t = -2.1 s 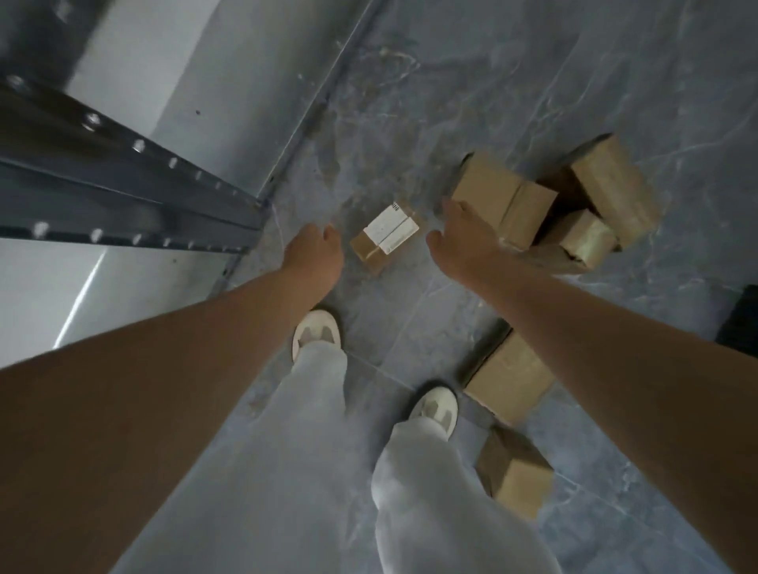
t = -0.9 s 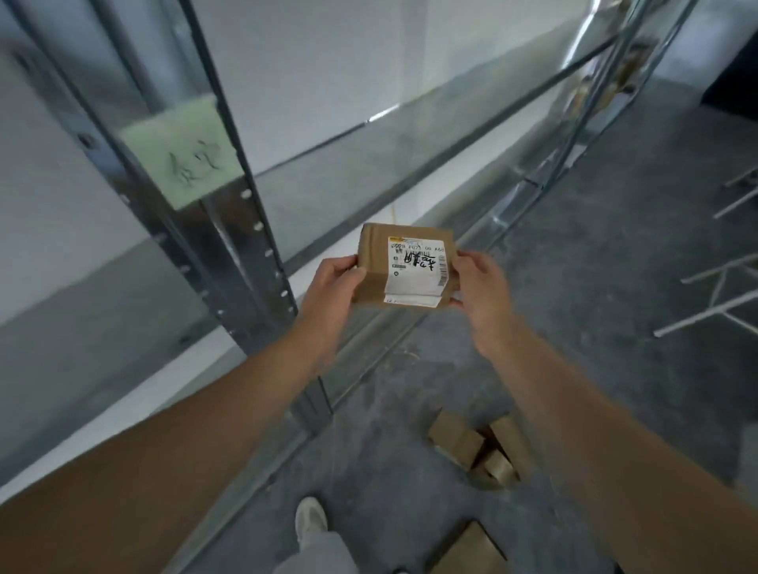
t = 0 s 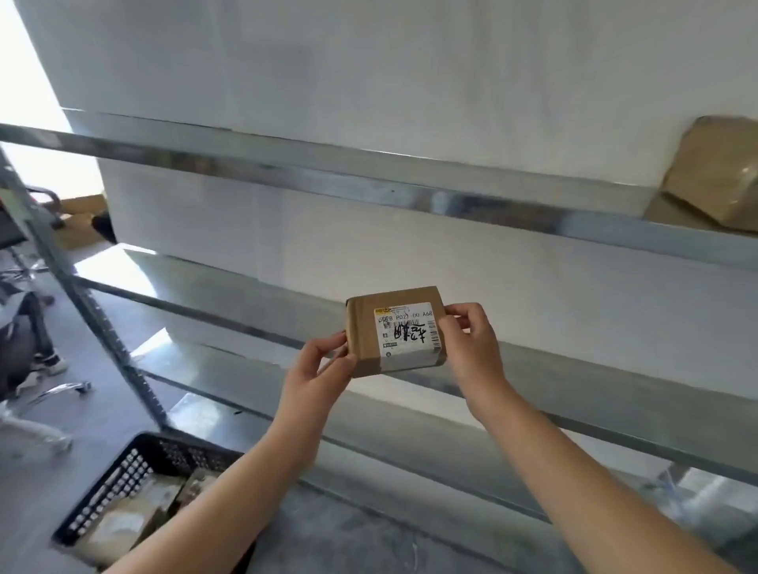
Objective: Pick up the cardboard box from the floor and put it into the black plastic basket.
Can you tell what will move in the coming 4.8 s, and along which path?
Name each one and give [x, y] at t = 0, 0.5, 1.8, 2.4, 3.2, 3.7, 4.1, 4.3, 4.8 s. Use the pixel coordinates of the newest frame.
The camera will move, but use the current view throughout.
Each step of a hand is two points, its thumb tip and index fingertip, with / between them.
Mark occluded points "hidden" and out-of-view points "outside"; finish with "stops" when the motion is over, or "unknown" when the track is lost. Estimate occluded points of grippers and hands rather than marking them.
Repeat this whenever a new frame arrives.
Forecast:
small cardboard box with white and yellow label: [397, 331] [80, 403] [76, 395] [141, 472] [131, 483] stops
left hand: [358, 357]/[354, 347] [53, 465]/[45, 455] [45, 402]/[51, 400] [121, 477]/[126, 471] [96, 415]/[95, 405] outside [77, 104]/[57, 48] [249, 45]/outside outside
right hand: [445, 311]/[443, 310] [131, 363]/[124, 359] [107, 398]/[114, 383] [153, 474]/[168, 469] [98, 440]/[114, 428] [24, 264]/[23, 235] [131, 119]/[135, 68] [293, 73]/[317, 9] outside

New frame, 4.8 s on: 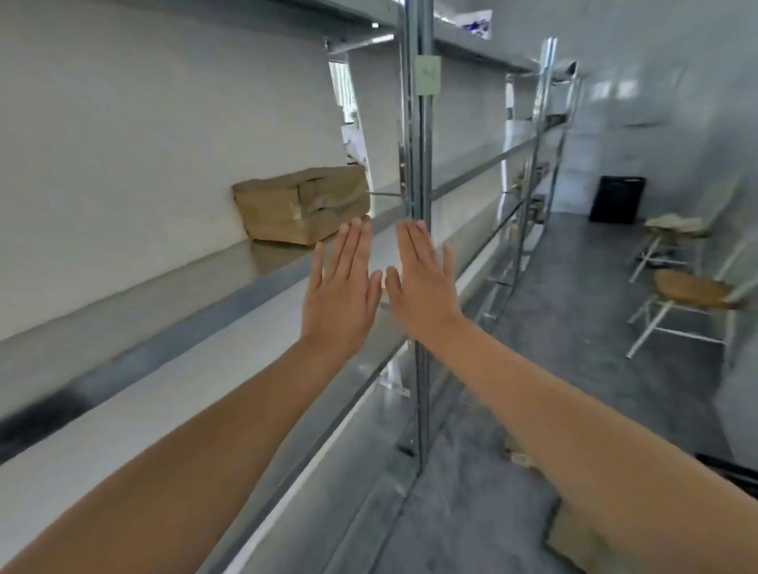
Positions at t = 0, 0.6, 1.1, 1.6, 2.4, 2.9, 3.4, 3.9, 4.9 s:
small taped cardboard box with handwritten label: hidden [561, 460] [561, 460] [561, 460] [561, 460] [561, 460] [565, 456] [555, 439] [519, 273]
left hand: [373, 270]/[359, 230] [580, 298]/[576, 263] [652, 327]/[643, 303] [634, 336]/[625, 318] [528, 324]/[517, 319] [549, 420]/[534, 413] [577, 464]/[551, 445] [564, 434]/[550, 436] [521, 245]/[495, 272]
right hand: [393, 264]/[406, 220] [626, 298]/[651, 265] [714, 345]/[731, 325] [698, 367]/[708, 352] [604, 360]/[606, 349] [599, 413]/[592, 405] [588, 466]/[579, 455] [573, 440]/[562, 431] [534, 253]/[530, 270]

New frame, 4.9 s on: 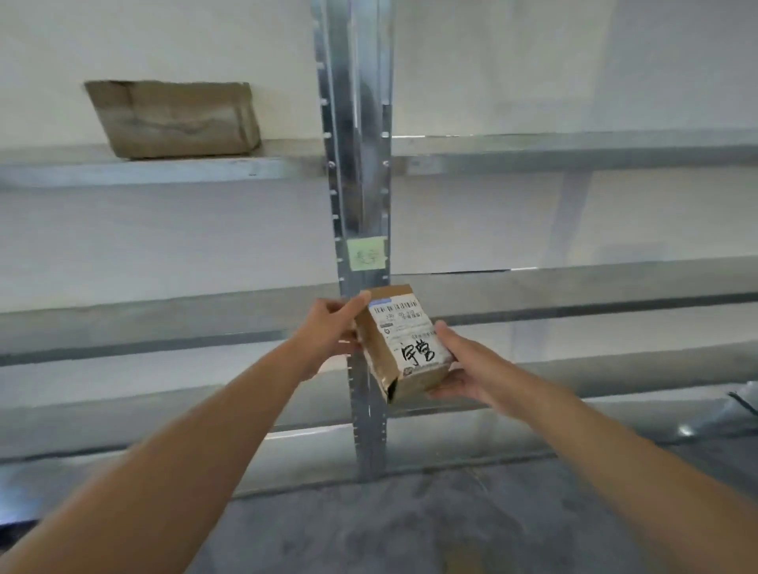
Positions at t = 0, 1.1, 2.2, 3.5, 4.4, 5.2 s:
small taped cardboard box with handwritten label: [400, 341] outside outside outside outside hidden
left hand: [377, 291]/[358, 312] outside outside outside outside outside
right hand: [435, 326]/[410, 348] outside outside outside outside outside

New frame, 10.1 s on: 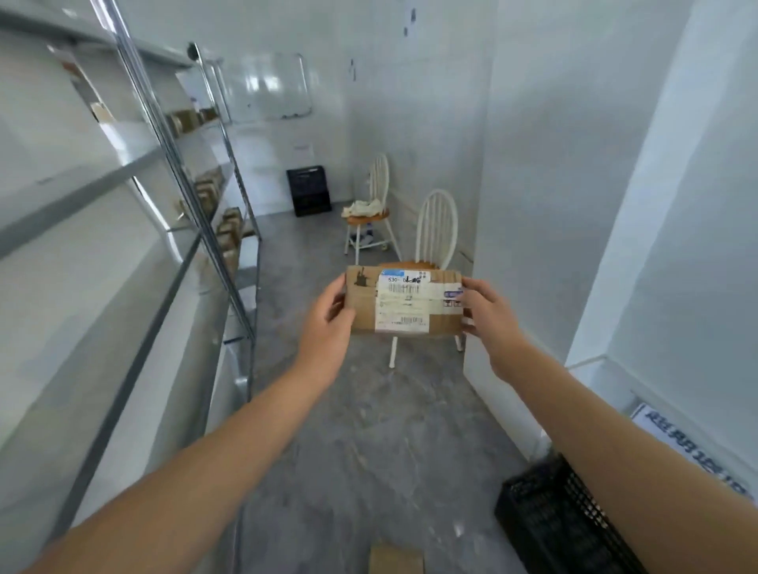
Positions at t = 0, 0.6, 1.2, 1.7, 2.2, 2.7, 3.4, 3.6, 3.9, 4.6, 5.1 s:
cardboard box with white and blue label: [404, 301] [643, 321] hidden hidden hidden hidden hidden hidden hidden hidden hidden
left hand: [353, 306]/[353, 273] [563, 292]/[580, 256] unknown
right hand: [462, 296]/[452, 280] outside/[748, 327] unknown

